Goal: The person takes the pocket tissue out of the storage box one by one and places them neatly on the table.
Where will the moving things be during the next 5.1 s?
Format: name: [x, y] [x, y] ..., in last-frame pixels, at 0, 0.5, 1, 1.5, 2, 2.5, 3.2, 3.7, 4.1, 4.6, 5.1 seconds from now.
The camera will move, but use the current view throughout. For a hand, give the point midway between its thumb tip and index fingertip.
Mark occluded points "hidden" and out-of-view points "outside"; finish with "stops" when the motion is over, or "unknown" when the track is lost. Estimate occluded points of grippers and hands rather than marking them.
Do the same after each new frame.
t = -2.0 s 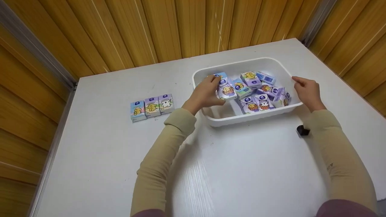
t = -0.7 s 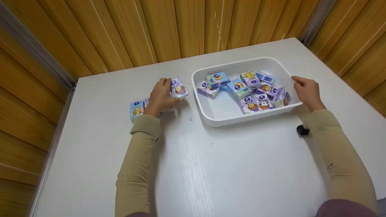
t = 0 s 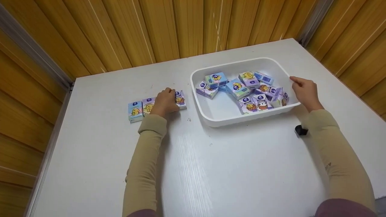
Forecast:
left hand: [180, 100] [179, 102] [182, 95] [198, 88] [201, 91] [201, 92] [213, 95] [235, 105] [240, 106] [246, 108] [247, 108]

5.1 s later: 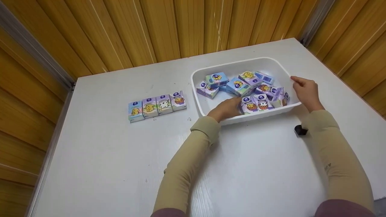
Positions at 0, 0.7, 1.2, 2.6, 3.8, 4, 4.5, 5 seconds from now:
purple tissue pack with yellow cartoon: [249, 105] [248, 106] [249, 106] [242, 105] [220, 90] [209, 88] [192, 93] [187, 104]
left hand: [248, 108] [246, 111] [244, 107] [242, 97] [217, 80] [206, 79] [189, 83] [184, 94]

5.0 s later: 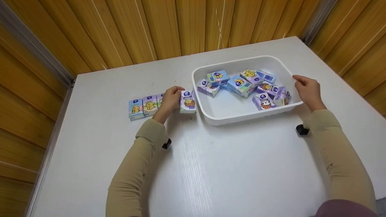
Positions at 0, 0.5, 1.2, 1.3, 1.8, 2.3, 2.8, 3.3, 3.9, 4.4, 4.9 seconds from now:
purple tissue pack with yellow cartoon: [188, 102] [185, 109] [183, 113] [183, 114] [183, 116] [183, 116] [185, 115] [180, 114] stops
left hand: [185, 93] [182, 100] [180, 104] [179, 105] [180, 107] [190, 120] [192, 117] [210, 104] [213, 107] [217, 105] [235, 92]

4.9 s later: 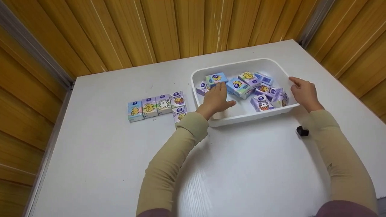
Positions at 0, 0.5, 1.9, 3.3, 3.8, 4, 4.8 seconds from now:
blue and green tissue pack: [239, 87] [240, 87] [241, 98] [248, 105] [251, 104] [252, 104] [243, 95]
left hand: [233, 94] [239, 93] [240, 98] [246, 109] [248, 107] [249, 108] [242, 89]

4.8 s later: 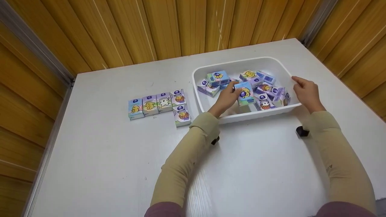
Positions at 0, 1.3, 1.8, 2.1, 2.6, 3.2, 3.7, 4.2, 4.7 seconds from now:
blue and green tissue pack: [244, 93] [201, 95] [182, 102] [173, 110] [169, 117] stops
left hand: [244, 87] [200, 88] [181, 95] [172, 102] [165, 108] [162, 111] [164, 112] [170, 118] [186, 102]

